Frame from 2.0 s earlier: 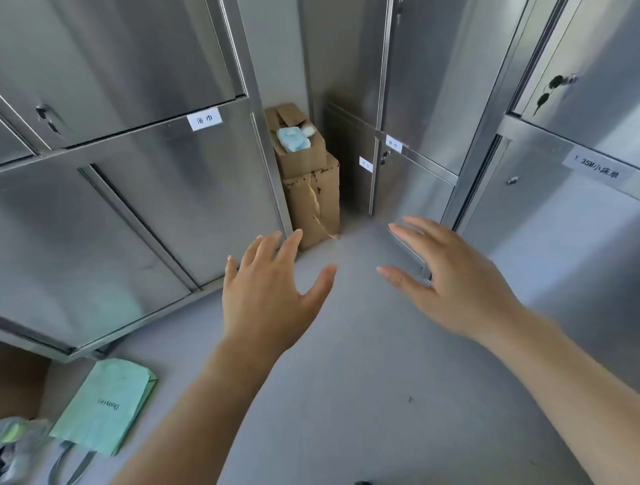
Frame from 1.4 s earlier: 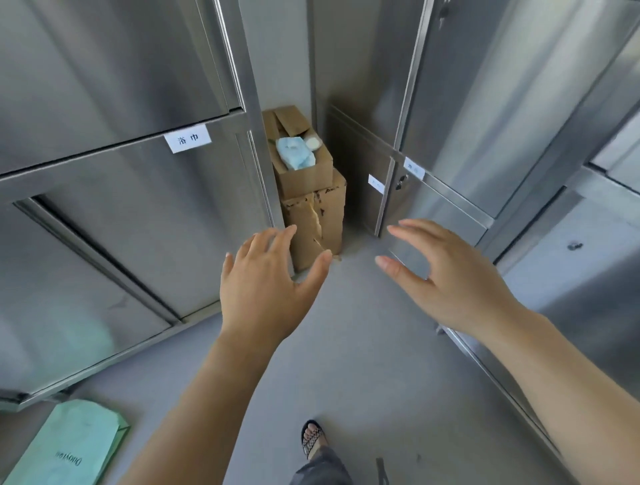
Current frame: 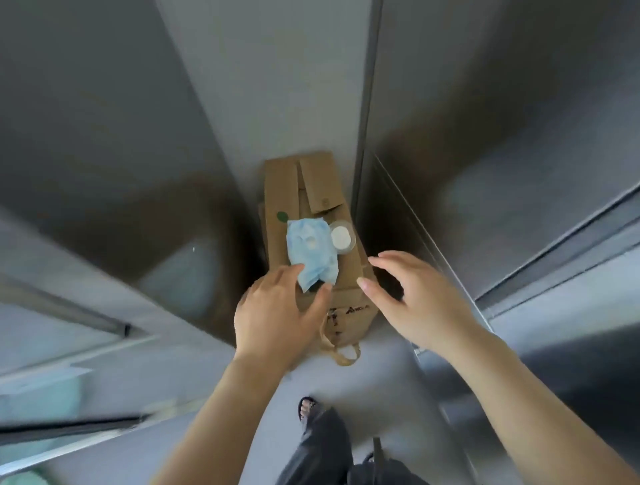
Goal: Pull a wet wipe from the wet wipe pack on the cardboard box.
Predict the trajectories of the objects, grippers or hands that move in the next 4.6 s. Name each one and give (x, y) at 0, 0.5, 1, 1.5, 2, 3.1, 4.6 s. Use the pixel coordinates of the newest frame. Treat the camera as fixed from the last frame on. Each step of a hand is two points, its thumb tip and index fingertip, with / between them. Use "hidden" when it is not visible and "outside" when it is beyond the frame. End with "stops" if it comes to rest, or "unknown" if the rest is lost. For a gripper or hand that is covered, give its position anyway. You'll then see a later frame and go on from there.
white wet wipe: hidden hidden hidden (310, 244) (312, 243) (317, 240) (344, 171)
left hand: (327, 282)/(306, 260) (309, 209)/(293, 209) (316, 240)/(302, 230) (314, 255)/(299, 240) (314, 254)/(298, 240) (315, 257)/(298, 240) (352, 163)/(342, 131)
right hand: (363, 279)/(365, 252) (343, 209)/(343, 197) (313, 239)/(311, 227) (318, 246)/(313, 234) (313, 245)/(315, 244) (317, 244)/(316, 240) (363, 152)/(361, 153)

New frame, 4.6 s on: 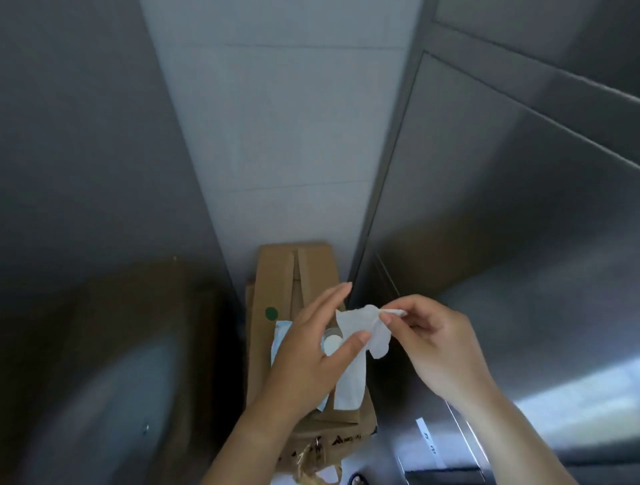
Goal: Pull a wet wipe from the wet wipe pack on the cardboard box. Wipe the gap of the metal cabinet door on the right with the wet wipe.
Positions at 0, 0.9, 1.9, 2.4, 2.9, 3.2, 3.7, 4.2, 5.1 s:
left hand: (369, 335)/(358, 287) outside unknown

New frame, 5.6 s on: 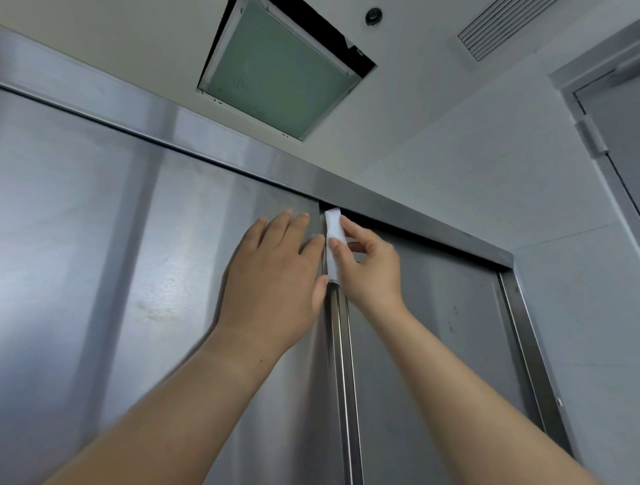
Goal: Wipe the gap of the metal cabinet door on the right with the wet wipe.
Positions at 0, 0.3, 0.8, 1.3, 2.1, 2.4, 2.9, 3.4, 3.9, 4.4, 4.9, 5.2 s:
white wet wipe: (334, 245) (335, 243) (358, 261) (338, 253) (335, 245) (335, 253) (330, 254) (330, 253) (331, 267) (332, 296) (333, 309) (335, 334)
left hand: (314, 281)/(303, 246) (315, 279)/(305, 245) (311, 281)/(305, 244) (313, 281)/(305, 246) (313, 280)/(305, 248) (315, 273)/(304, 246) (320, 274)/(307, 248) (319, 274)/(308, 246) (313, 316)/(306, 274) (310, 319)/(305, 276) (316, 323)/(309, 277) (309, 332)/(304, 285)
right hand: (335, 238)/(340, 215) (334, 237)/(337, 224) (361, 234)/(365, 233) (342, 245)/(339, 229) (335, 235)/(336, 226) (335, 243)/(336, 233) (339, 227)/(338, 223) (337, 232)/(337, 223) (338, 244)/(336, 241) (338, 273)/(338, 259) (337, 284)/(339, 272) (340, 309)/(341, 295)

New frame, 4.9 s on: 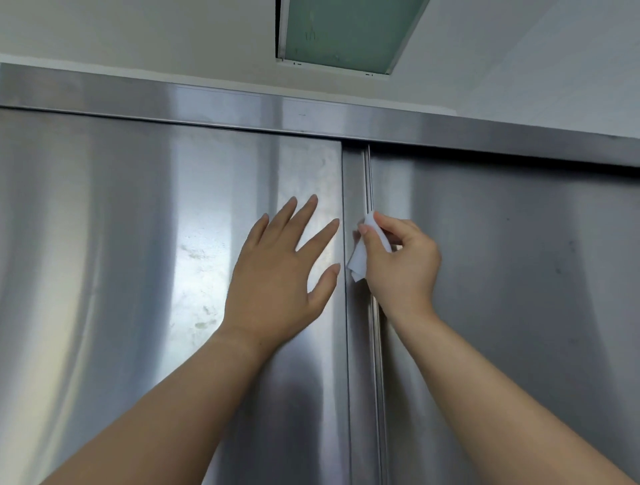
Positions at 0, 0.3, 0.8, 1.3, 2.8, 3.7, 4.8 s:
white wet wipe: (364, 248) (364, 272) (365, 283) (365, 310) (370, 372) (369, 365) (375, 443)
left hand: (333, 260)/(330, 219) (326, 268)/(326, 226) (325, 291)/(324, 243) (325, 290)/(321, 244) (324, 335)/(325, 291) (324, 336)/(325, 290) (331, 408)/(330, 354)
right hand: (366, 223)/(369, 211) (368, 247)/(369, 233) (367, 256)/(368, 245) (366, 280)/(368, 267) (368, 340)/(375, 324) (371, 335)/(375, 322) (373, 403)/(377, 388)

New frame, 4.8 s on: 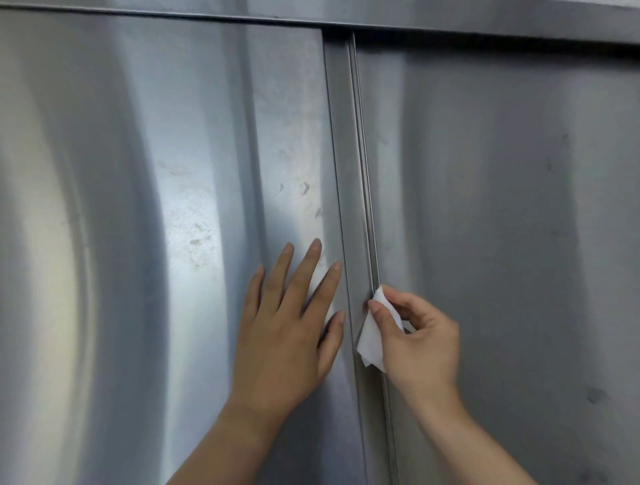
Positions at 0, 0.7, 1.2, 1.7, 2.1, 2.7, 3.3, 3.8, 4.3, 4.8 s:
white wet wipe: (375, 331) (375, 353) (380, 398) (380, 404) (381, 428) (383, 413) (389, 470) (388, 481) outside outside
left hand: (333, 306)/(328, 261) (333, 303)/(328, 260) (337, 356)/(329, 301) (336, 357)/(327, 302) (337, 357)/(329, 304) (336, 367)/(329, 311) (350, 430)/(337, 376) (351, 438)/(335, 390) (352, 439)/(337, 394) (360, 470)/(358, 421)
right hand: (371, 300)/(374, 286) (375, 326)/(380, 315) (377, 363)/(385, 355) (379, 368)/(384, 357) (381, 390)/(384, 384) (384, 378)/(384, 365) (389, 438)/(391, 426) (387, 446)/(396, 438) (388, 464)/(396, 453) outside

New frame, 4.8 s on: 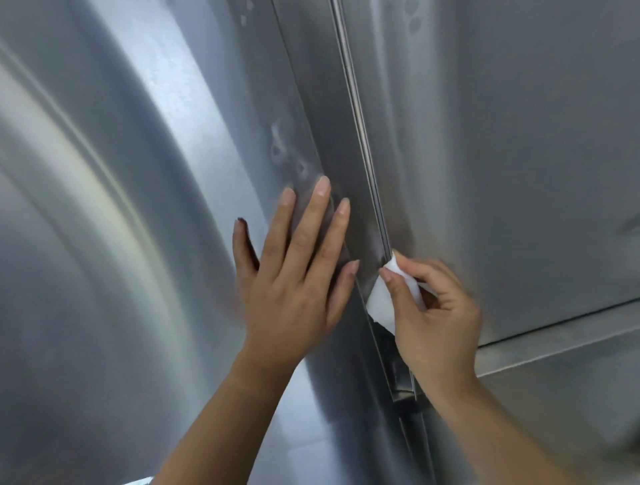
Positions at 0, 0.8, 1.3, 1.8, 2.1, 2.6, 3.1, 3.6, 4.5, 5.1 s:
white wet wipe: (386, 297) (386, 290) (388, 330) (392, 352) (385, 323) (394, 351) (405, 394) (401, 398) (401, 420) (461, 458)
left hand: (345, 247)/(334, 196) (345, 253)/(337, 198) (345, 274)/(351, 225) (346, 275)/(354, 231) (351, 275)/(354, 230) (359, 309)/(359, 269) (361, 334)/(354, 297) (365, 333)/(361, 299) (367, 339)/(362, 301) (397, 408)/(398, 362)
right hand: (382, 268)/(391, 255) (386, 261)/(389, 251) (390, 305)/(400, 289) (396, 324)/(397, 317) (393, 296)/(394, 284) (395, 326)/(399, 315) (406, 370)/(408, 365) (405, 370)/(407, 365) (412, 394)/(411, 392) (464, 434)/(470, 429)

